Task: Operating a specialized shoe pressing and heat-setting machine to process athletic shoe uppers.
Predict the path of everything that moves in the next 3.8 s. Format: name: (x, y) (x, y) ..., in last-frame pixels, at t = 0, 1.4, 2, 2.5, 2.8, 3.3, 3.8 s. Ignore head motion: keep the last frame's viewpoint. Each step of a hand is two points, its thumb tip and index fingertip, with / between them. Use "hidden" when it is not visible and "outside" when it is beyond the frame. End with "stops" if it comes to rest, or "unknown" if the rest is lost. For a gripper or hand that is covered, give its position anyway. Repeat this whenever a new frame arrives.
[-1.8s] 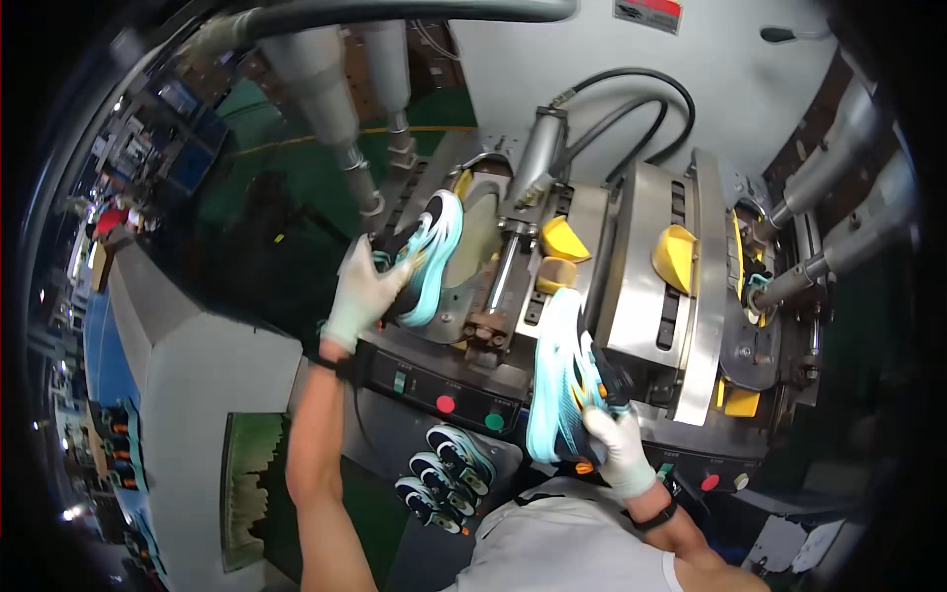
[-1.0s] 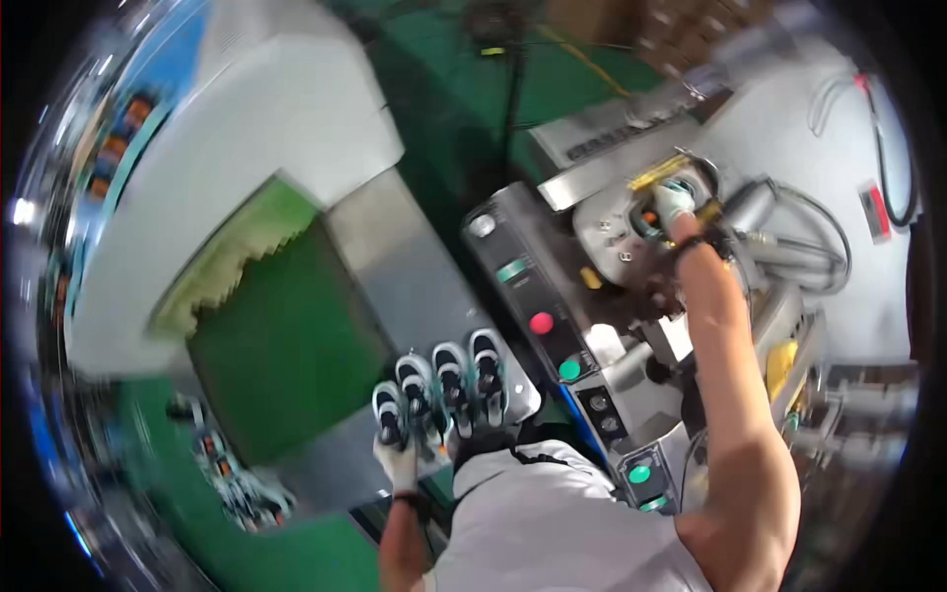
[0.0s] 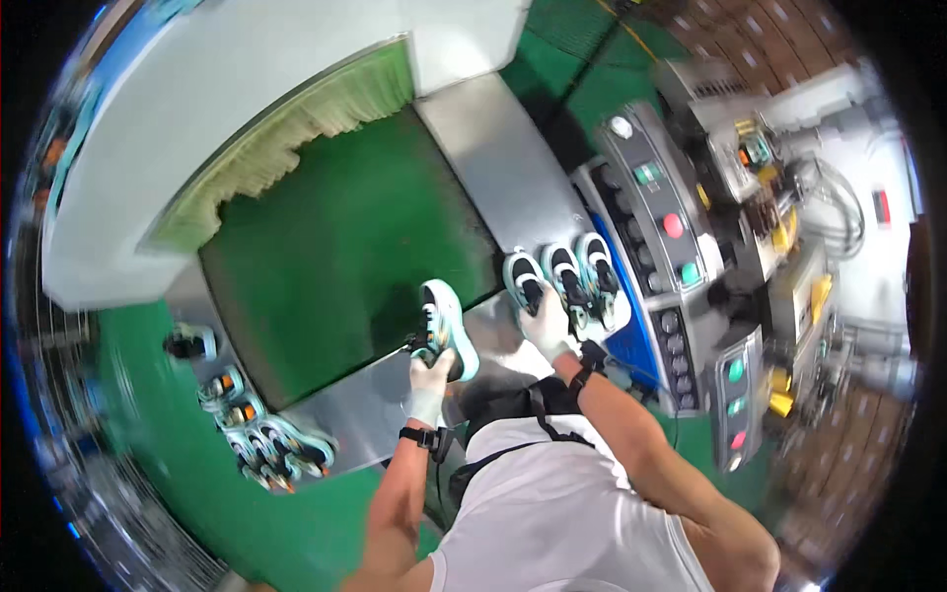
black and turquoise sneaker: (442, 329) (665, 571) outside stops
black and turquoise sneaker: (527, 289) outside outside stops
black and turquoise sneaker: hidden hidden hidden hidden (245, 205) (241, 216) (478, 269)
left hand: (451, 351)/(439, 348) (657, 573)/(671, 570) (515, 312)/(508, 309) (316, 239)/(296, 224) (210, 201)/(204, 200) (233, 219)/(231, 211) (451, 277)/(447, 267)
right hand: (522, 309)/(543, 280) outside (618, 438)/(632, 426) (592, 283)/(620, 277) (580, 269)/(599, 257) (584, 270)/(604, 256) (555, 270)/(566, 258)

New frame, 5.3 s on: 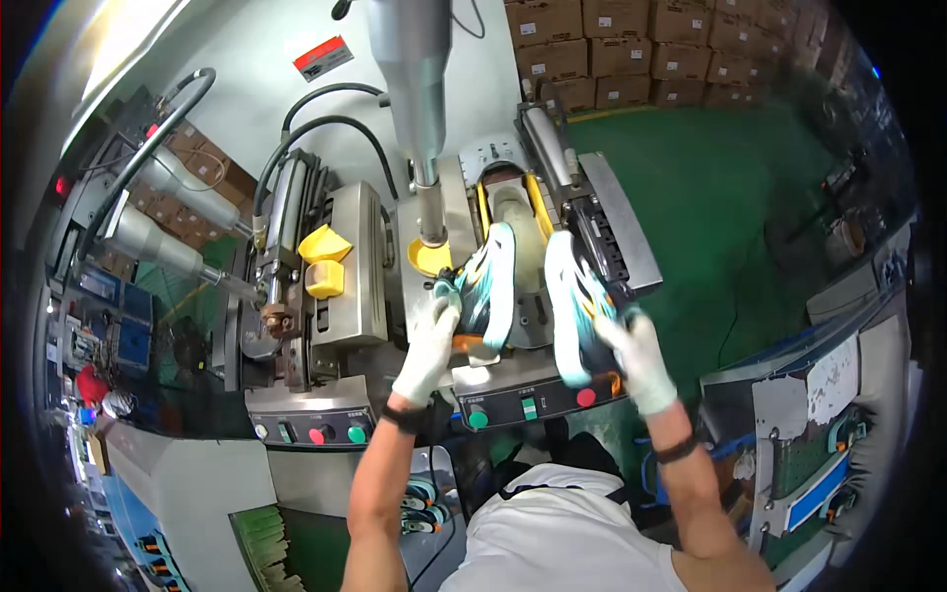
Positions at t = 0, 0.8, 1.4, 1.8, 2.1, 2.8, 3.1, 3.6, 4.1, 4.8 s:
black and turquoise sneaker: hidden hidden hidden hidden hidden (258, 327) (258, 327) (299, 279) (268, 299) (361, 558)
black and turquoise sneaker: (482, 289) (426, 523) (414, 539) stops
black and turquoise sneaker: (580, 308) (588, 173) (537, 181) stops
black and turquoise sneaker: hidden hidden hidden hidden hidden (406, 552) (369, 529) (458, 404) (397, 372) (340, 248)
left hand: (458, 311)/(462, 306) (463, 516)/(455, 520) (366, 545)/(355, 542) (288, 529)/(281, 531) (296, 534)/(290, 535) (400, 567)/(392, 550) (329, 534)/(311, 505) (302, 295)/(282, 280) (267, 299)/(253, 290) (376, 563)/(365, 570)
right hand: (597, 320)/(597, 310) (575, 173)/(572, 166) (482, 459)/(456, 420) (458, 507)/(423, 469) (450, 509)/(423, 470) (419, 511)/(418, 482) (400, 524)/(390, 511) (471, 459)/(458, 388) (391, 408)/(405, 359) (332, 270)/(340, 261)

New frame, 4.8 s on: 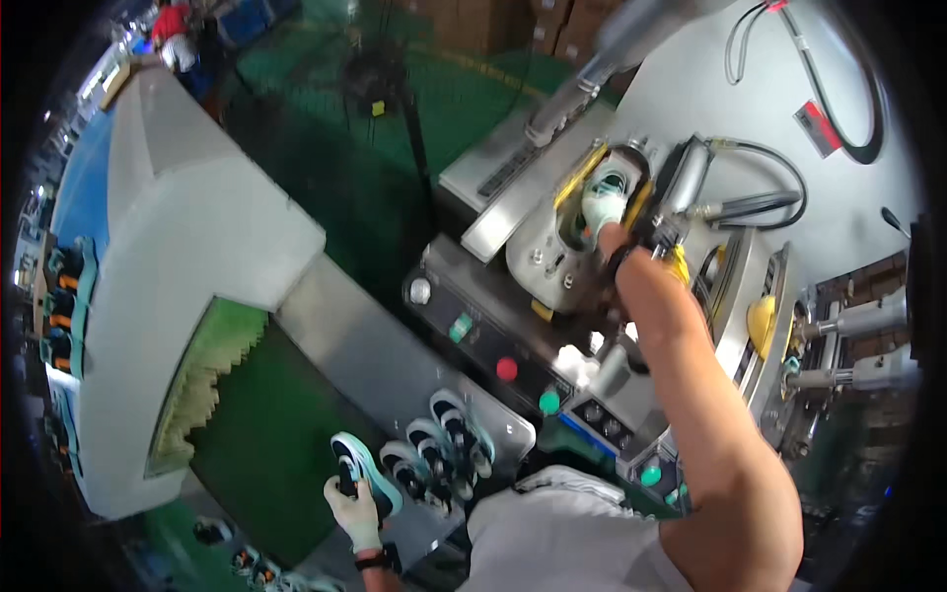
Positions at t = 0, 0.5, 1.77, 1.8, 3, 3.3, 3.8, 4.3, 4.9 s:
black and turquoise sneaker: (361, 474) (410, 504) (437, 502) (451, 504) outside stops
black and turquoise sneaker: (413, 475) (413, 475) (475, 521) (482, 525) outside stops
left hand: (362, 482)/(338, 477) (440, 501)/(411, 508) (440, 521)/(429, 499) (449, 521)/(440, 497) outside (535, 509)/(530, 501) (316, 446)/(303, 435) (202, 416)/(195, 415) (269, 468)/(266, 463)
right hand: (585, 199)/(592, 198) (585, 208)/(582, 192) (489, 523)/(508, 506) (500, 527)/(520, 511) outside (611, 531)/(628, 517) (461, 466)/(482, 426) (484, 463)/(491, 423) (493, 451)/(497, 413)

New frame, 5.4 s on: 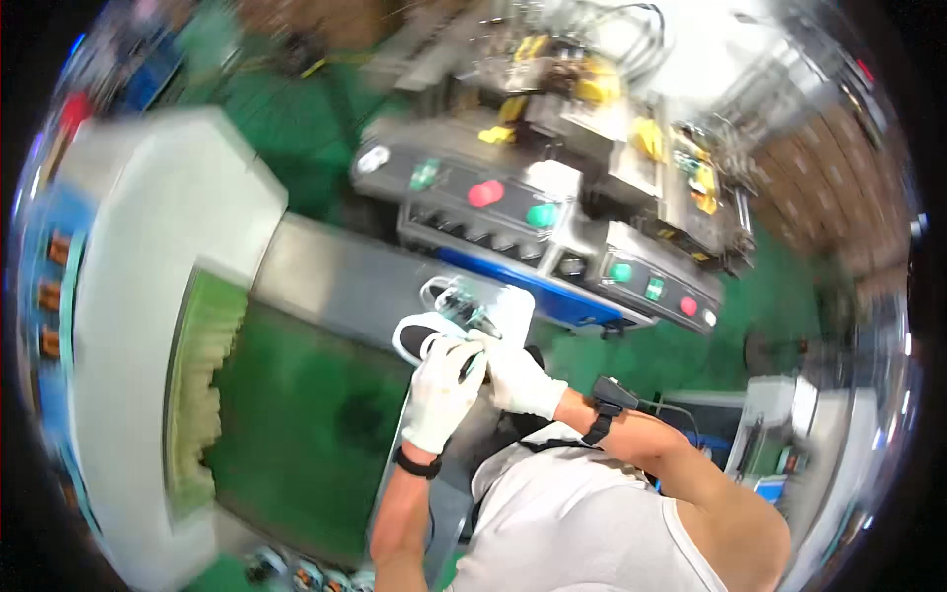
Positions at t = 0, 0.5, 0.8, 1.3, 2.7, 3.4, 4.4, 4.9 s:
black and turquoise sneaker: hidden (730, 172) (665, 163) (693, 174) (429, 392) stops
black and turquoise sneaker: (436, 340) (724, 277) (762, 299) (735, 231) hidden hidden hidden hidden
black and turquoise sneaker: hidden hidden hidden hidden hidden hidden (336, 405) (540, 359)
left hand: (481, 359)/(476, 348) (703, 191)/(699, 170) (666, 177)/(651, 155) (679, 167)/(669, 167) (338, 388)/(323, 384) (200, 333)/(198, 330) (357, 407)/(339, 402) (492, 388)/(480, 324)
right hand: (472, 379)/(468, 346) (726, 301)/(714, 282) (747, 328)/(737, 318) (740, 245)/(734, 238) (549, 309)/(552, 265) (505, 298)/(513, 265) (505, 321)/(508, 289) (532, 387)/(511, 356)

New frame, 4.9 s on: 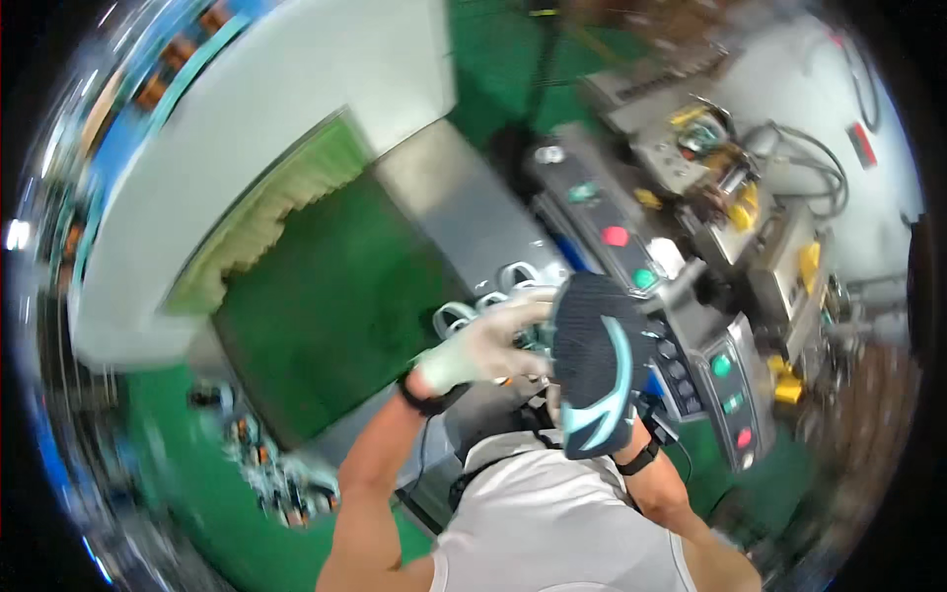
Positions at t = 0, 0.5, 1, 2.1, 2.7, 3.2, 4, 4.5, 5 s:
black and turquoise sneaker: (456, 323) (456, 323) (456, 323) (456, 323) (456, 323) (474, 347) (641, 417) outside outside
black and turquoise sneaker: (698, 138) (698, 138) (675, 124) (434, 379) (472, 353) (436, 375) (587, 373) (698, 572) outside
black and turquoise sneaker: (595, 367) (725, 313) (741, 330) (686, 146) (738, 130) stops
left hand: (549, 365)/(574, 311) (696, 159)/(696, 131) (681, 124)/(672, 102) (449, 394)/(419, 397) (507, 367)/(470, 364) (465, 390)/(447, 379) (540, 398)/(546, 371) (669, 541)/(687, 529) (675, 577)/(693, 575)
right hand: (565, 387)/(563, 353) (732, 360)/(708, 317) (741, 374)/(729, 338) (673, 130)/(671, 136) (658, 246)/(679, 210) (522, 342)/(534, 304) (604, 411)/(610, 411) outside outside

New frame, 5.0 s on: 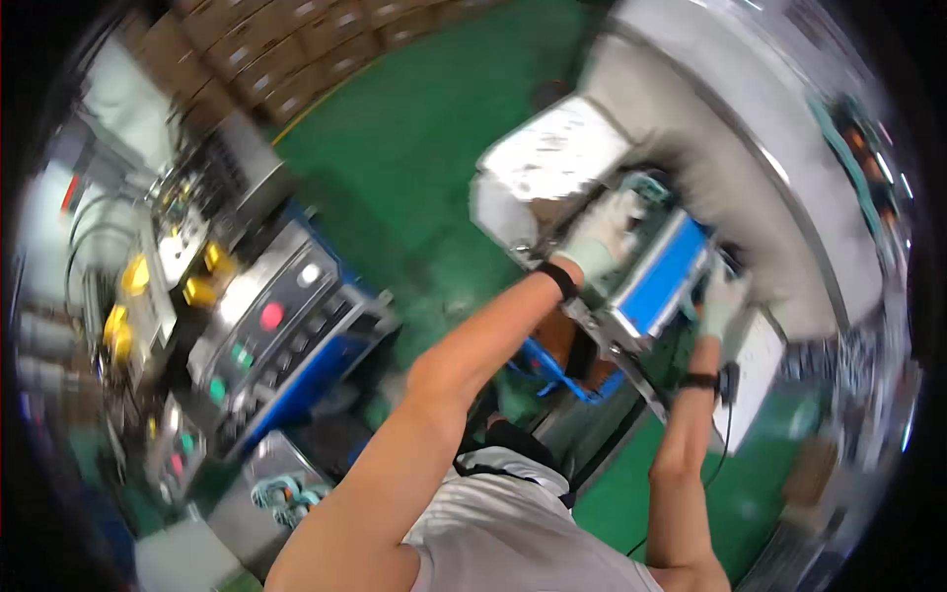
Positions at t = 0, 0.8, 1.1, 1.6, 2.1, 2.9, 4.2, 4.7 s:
black and turquoise sneaker: (716, 274) hidden hidden hidden hidden (539, 386) hidden hidden
black and turquoise sneaker: (639, 195) hidden hidden hidden hidden (440, 233) hidden hidden
black and turquoise sneaker: (186, 230) (186, 230) (186, 230) (186, 230) (186, 230) (186, 230) (263, 498) (352, 525)
black and turquoise sneaker: hidden hidden hidden hidden outside (224, 390) (239, 213) (211, 244)
left hand: (631, 239)/(633, 197) (392, 571)/(387, 575) outside outside outside (174, 375)/(157, 361) (287, 539)/(291, 536) (369, 505)/(367, 526)
right hand: (720, 257)/(740, 266) (354, 477)/(314, 450) (345, 473)/(285, 457) (347, 468)/(288, 442) (303, 465)/(309, 441) (252, 402)/(255, 383) (237, 227)/(249, 218) (225, 279)/(215, 253)

